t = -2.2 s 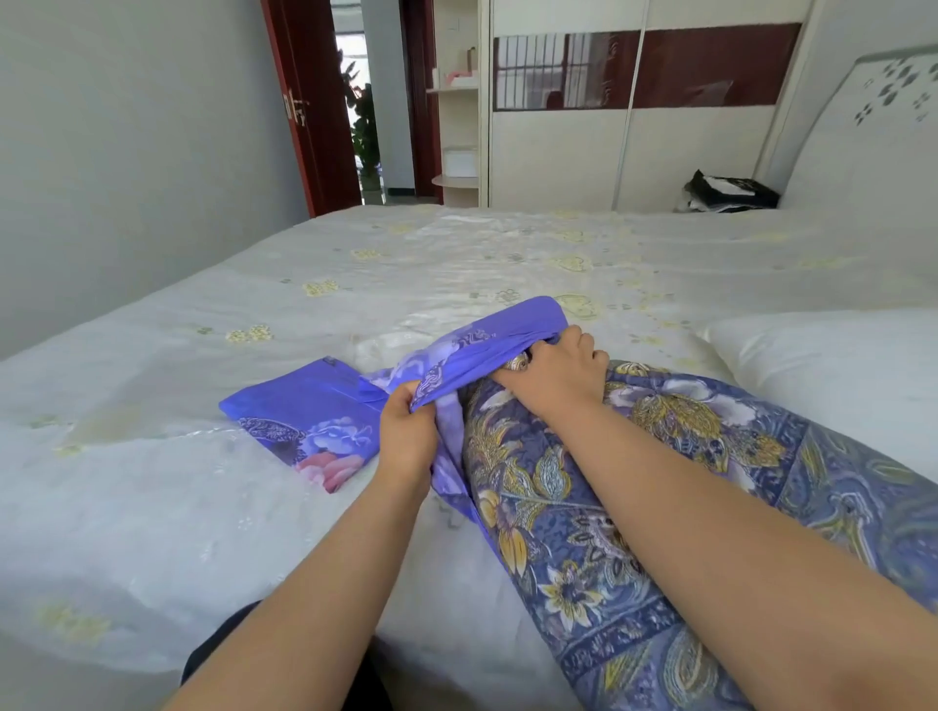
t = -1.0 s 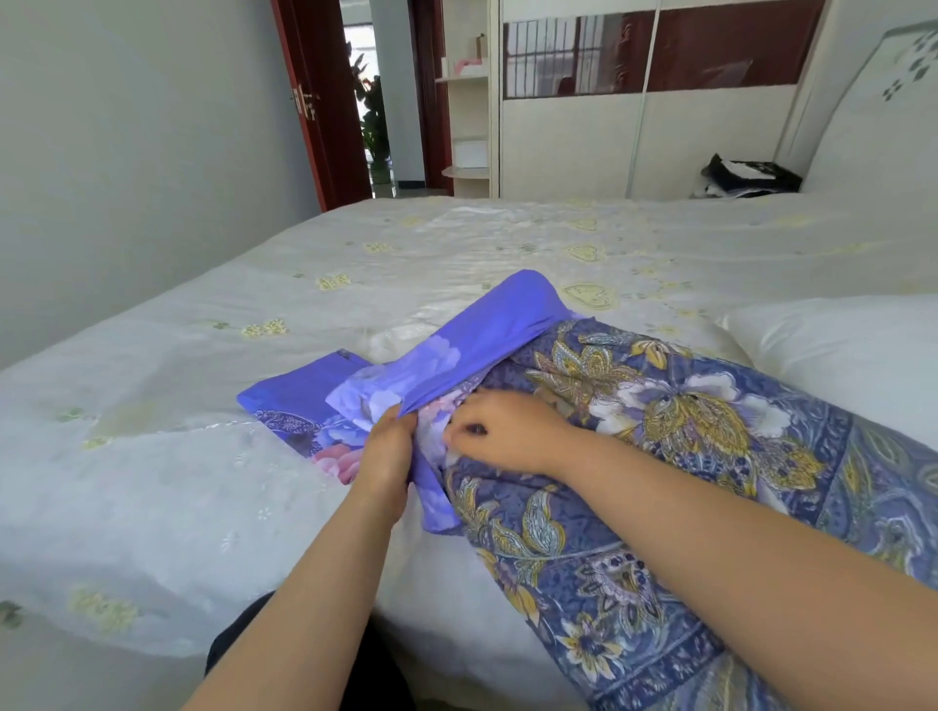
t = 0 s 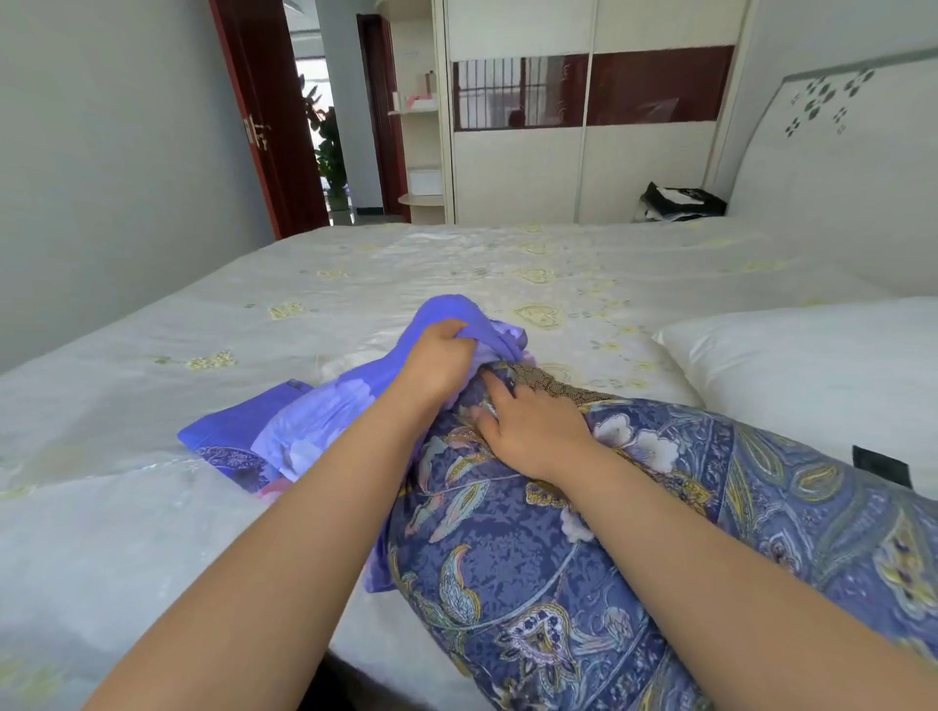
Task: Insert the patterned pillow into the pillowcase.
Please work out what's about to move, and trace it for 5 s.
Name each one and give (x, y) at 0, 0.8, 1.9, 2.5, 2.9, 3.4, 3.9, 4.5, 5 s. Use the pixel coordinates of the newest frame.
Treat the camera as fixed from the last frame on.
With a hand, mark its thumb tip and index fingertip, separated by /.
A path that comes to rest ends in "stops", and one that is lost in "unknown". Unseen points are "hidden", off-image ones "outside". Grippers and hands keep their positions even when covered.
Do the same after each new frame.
blue paisley patterned pillow: (645, 550) (618, 527) (558, 557) (578, 557) (605, 439) (578, 398) (577, 403) (573, 379) (575, 393)
purple floral pillowcase: (403, 374) (404, 390) (369, 412) (445, 410) (387, 416) (387, 431) (390, 430) (430, 403) (417, 421)
left hand: (462, 348)/(484, 350) (471, 387)/(470, 443) (300, 287)/(304, 298) (378, 354)/(362, 378) (332, 357)/(351, 391) (315, 416)/(314, 431) (305, 444)/(312, 465) (241, 408)/(252, 422) (311, 387)/(318, 367)
right hand: (475, 402)/(483, 371) (510, 366)/(517, 373) (468, 380)/(533, 395) (565, 443)/(611, 447) (514, 309)/(544, 303) (456, 415)/(481, 372) (484, 497)/(490, 520) (619, 386)/(635, 418) (496, 342)/(522, 370)

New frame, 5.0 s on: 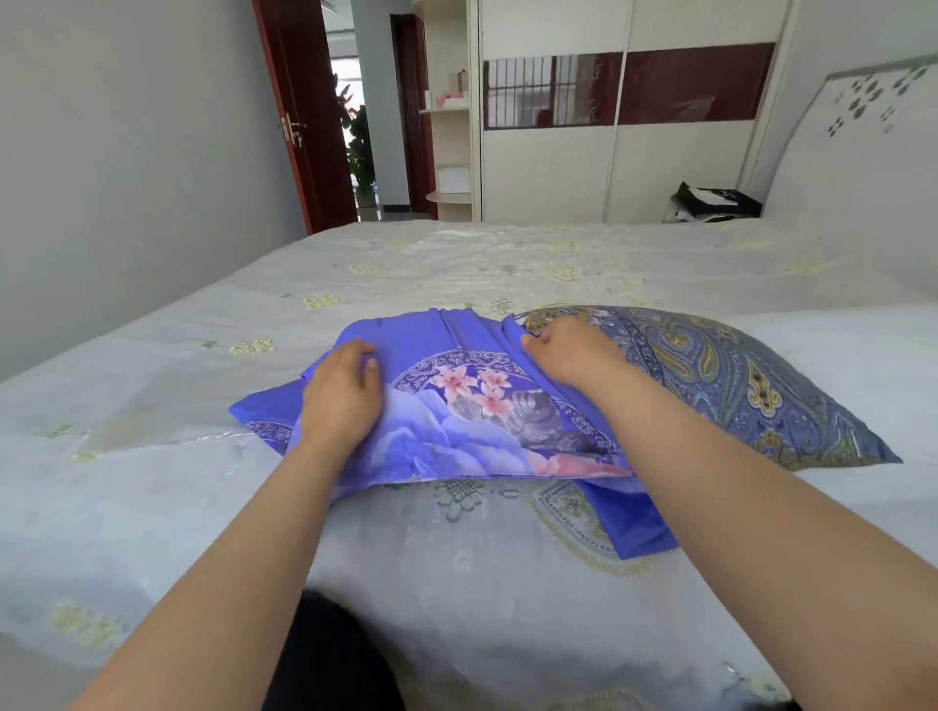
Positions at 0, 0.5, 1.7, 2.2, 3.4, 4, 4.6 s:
blue paisley patterned pillow: (608, 381) (586, 382) (616, 401) (619, 398) (583, 376) (568, 396) (575, 388)
purple floral pillowcase: (454, 403) (448, 419) (461, 417) (473, 417) (470, 419) (470, 416) (475, 406)
left hand: (357, 368)/(362, 349) (425, 374)/(414, 356) (421, 383)/(409, 360) (429, 412)/(405, 406) (471, 338)/(434, 313) (494, 358)/(477, 338) (476, 358)/(460, 335)
right hand: (532, 331)/(557, 358) (491, 323)/(507, 336) (597, 392)/(615, 425) (578, 451)/(606, 407) (544, 293)/(605, 262) (555, 359)/(570, 355) (598, 289)/(656, 291)

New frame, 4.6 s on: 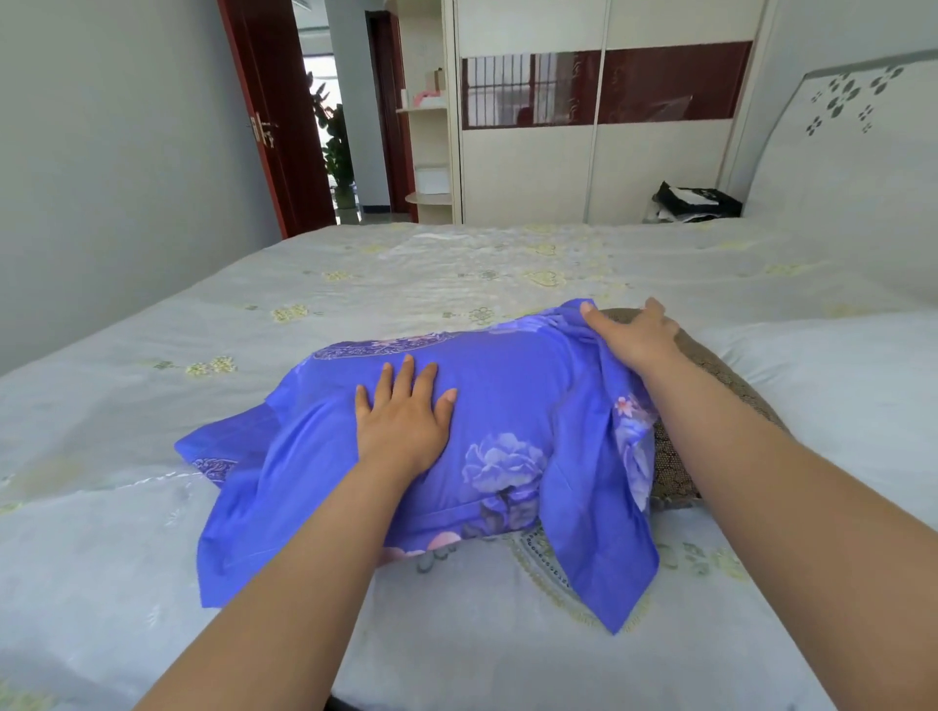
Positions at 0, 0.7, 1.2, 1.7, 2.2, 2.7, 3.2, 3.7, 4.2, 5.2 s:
blue paisley patterned pillow: (557, 418) (554, 419) (536, 328) (528, 368) (524, 381) (523, 385) (522, 384) (519, 382) (524, 377) (525, 376)
purple floral pillowcase: (447, 440) (424, 435) (530, 404) (535, 419) (524, 445) (529, 445) (528, 434) (525, 430) (529, 424) (532, 422)
left hand: (446, 388)/(429, 360) (346, 393)/(337, 416) (543, 401)/(533, 435) (483, 455)/(434, 422) (390, 425)/(397, 447) (409, 466)/(401, 472) (379, 401)/(378, 416) (399, 426)/(391, 439) (445, 433)/(443, 452) (415, 496)/(419, 507)
right hand: (580, 308)/(643, 307) (527, 432)/(530, 446) (606, 277)/(634, 285) (612, 460)/(629, 409) (626, 446)/(637, 452) (635, 447)/(643, 450) (640, 413)/(651, 419) (628, 436)/(634, 440) (613, 410)/(619, 440) (666, 477)/(675, 485)

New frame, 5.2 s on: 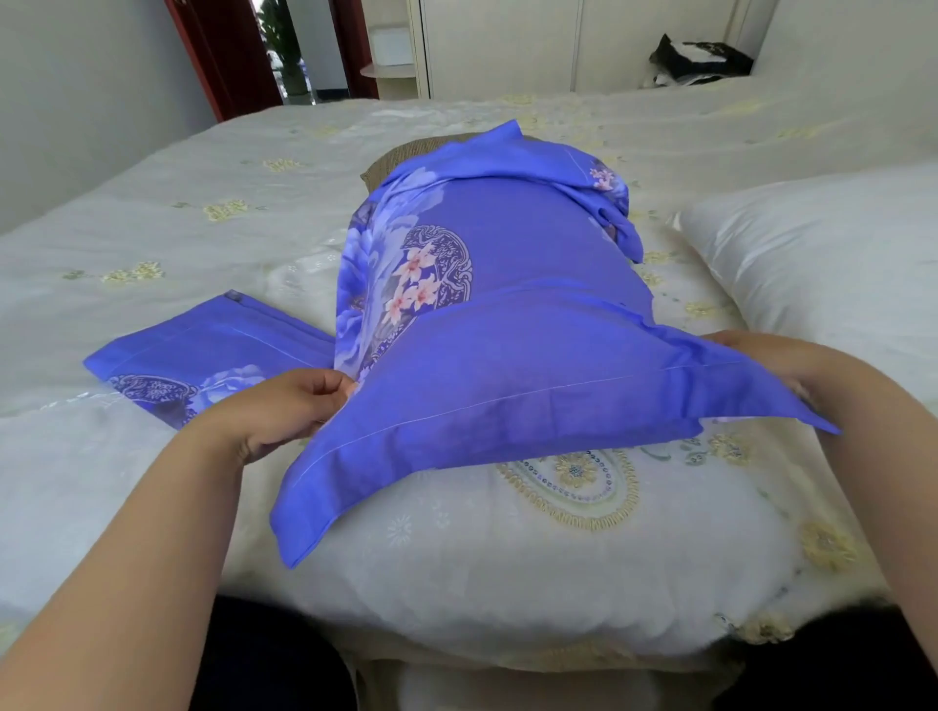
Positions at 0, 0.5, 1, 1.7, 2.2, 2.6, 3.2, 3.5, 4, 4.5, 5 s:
blue paisley patterned pillow: (495, 249) (491, 253) (487, 258) (499, 292) (580, 189) (537, 267) (518, 272) (525, 271) (534, 261) (540, 254) (535, 259)
purple floral pillowcase: (506, 308) (502, 311) (499, 314) (498, 327) (577, 222) (536, 316) (526, 365) (529, 357) (536, 330) stops

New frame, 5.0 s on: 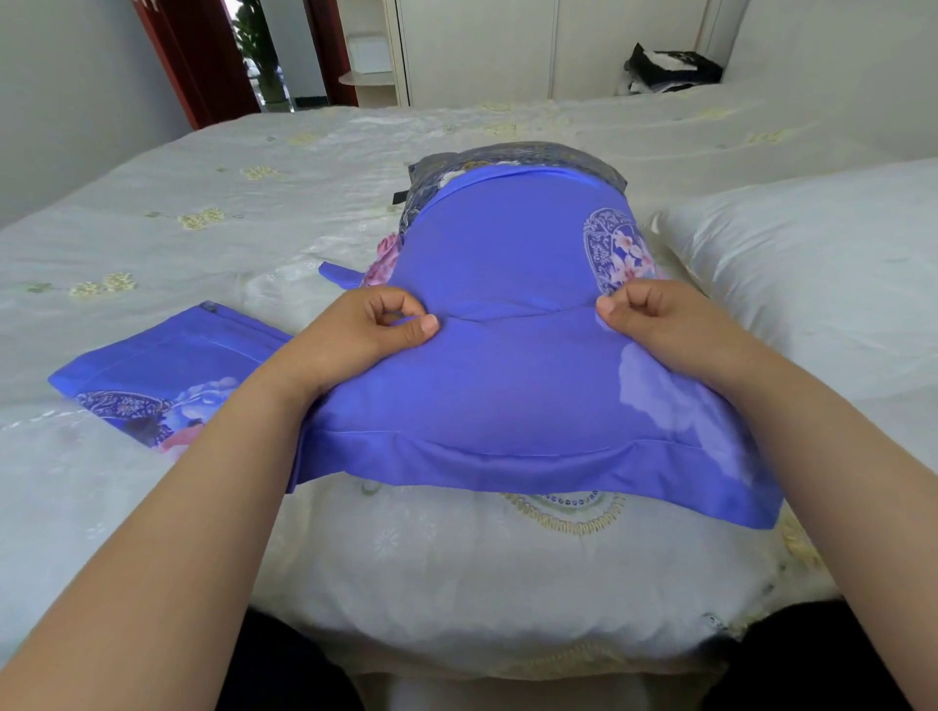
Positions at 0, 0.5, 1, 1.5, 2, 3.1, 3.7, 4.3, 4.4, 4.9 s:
blue paisley patterned pillow: (516, 264) (513, 269) (517, 271) (522, 273) (514, 287) (521, 283) (518, 281) (514, 290) stops
purple floral pillowcase: (520, 330) (513, 337) (518, 339) (527, 356) (516, 360) (526, 379) (522, 368) (520, 384) stops
left hand: (439, 316)/(431, 333) (390, 330)/(361, 369) (359, 337)/(364, 373) (362, 334)/(380, 351) (355, 356)/(331, 360) (359, 289)/(349, 310) (376, 277)/(369, 306) (382, 295)/(378, 303) (385, 291)/(378, 294) (392, 276)/(389, 286)
right hand: (592, 304)/(602, 332) (593, 324)/(652, 344) (672, 372)/(680, 387) (676, 306)/(651, 309) (646, 330)/(672, 354) (655, 302)/(678, 306) (651, 255)/(666, 278) (633, 316)/(658, 312) (630, 305)/(656, 303) (626, 319)/(644, 322)

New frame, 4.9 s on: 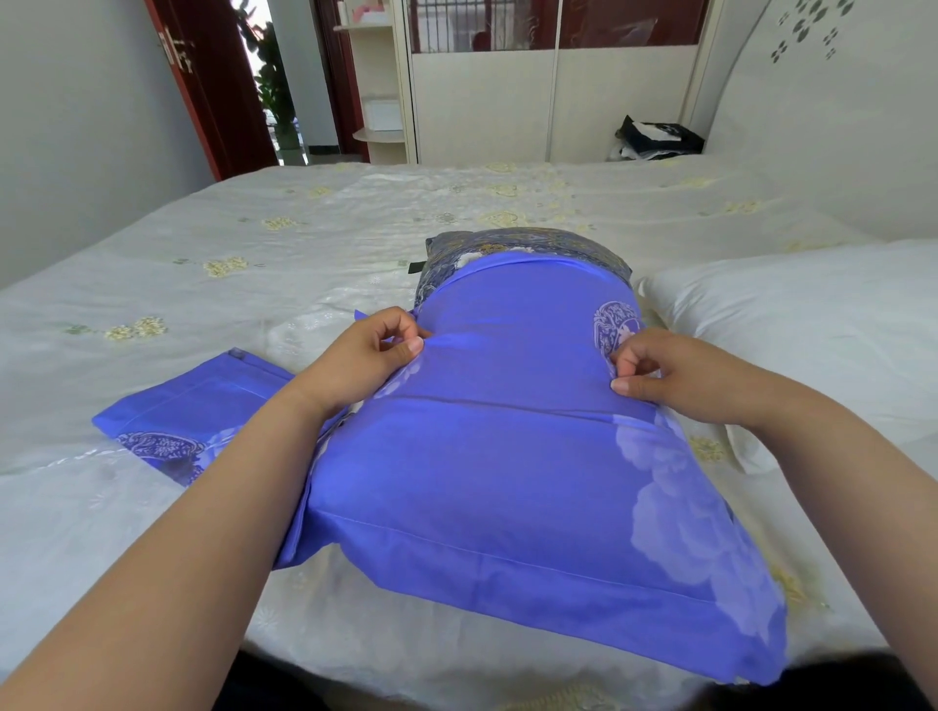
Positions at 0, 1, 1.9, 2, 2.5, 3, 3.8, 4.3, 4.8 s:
blue paisley patterned pillow: (519, 359) (521, 358) (518, 345) (516, 347) (519, 352) (520, 339) (521, 351) (480, 348) (474, 372)
purple floral pillowcase: (520, 440) (524, 436) (525, 437) (527, 438) (522, 440) (529, 422) (530, 437) (416, 441) (376, 434)
left hand: (413, 342)/(410, 351) (424, 332)/(420, 345) (420, 350)/(419, 359) (440, 360)/(435, 366) (420, 371)/(411, 388) (406, 369)/(421, 368) (433, 352)/(440, 368) (362, 288)/(343, 309) (365, 358)/(352, 337)
right hand: (611, 386)/(626, 390) (612, 356)/(625, 366) (602, 324)/(616, 350) (613, 329)/(626, 354) (638, 394)/(661, 414) (626, 344)/(637, 368) (634, 351)/(636, 387) (524, 443)/(536, 455) (552, 343)/(545, 347)

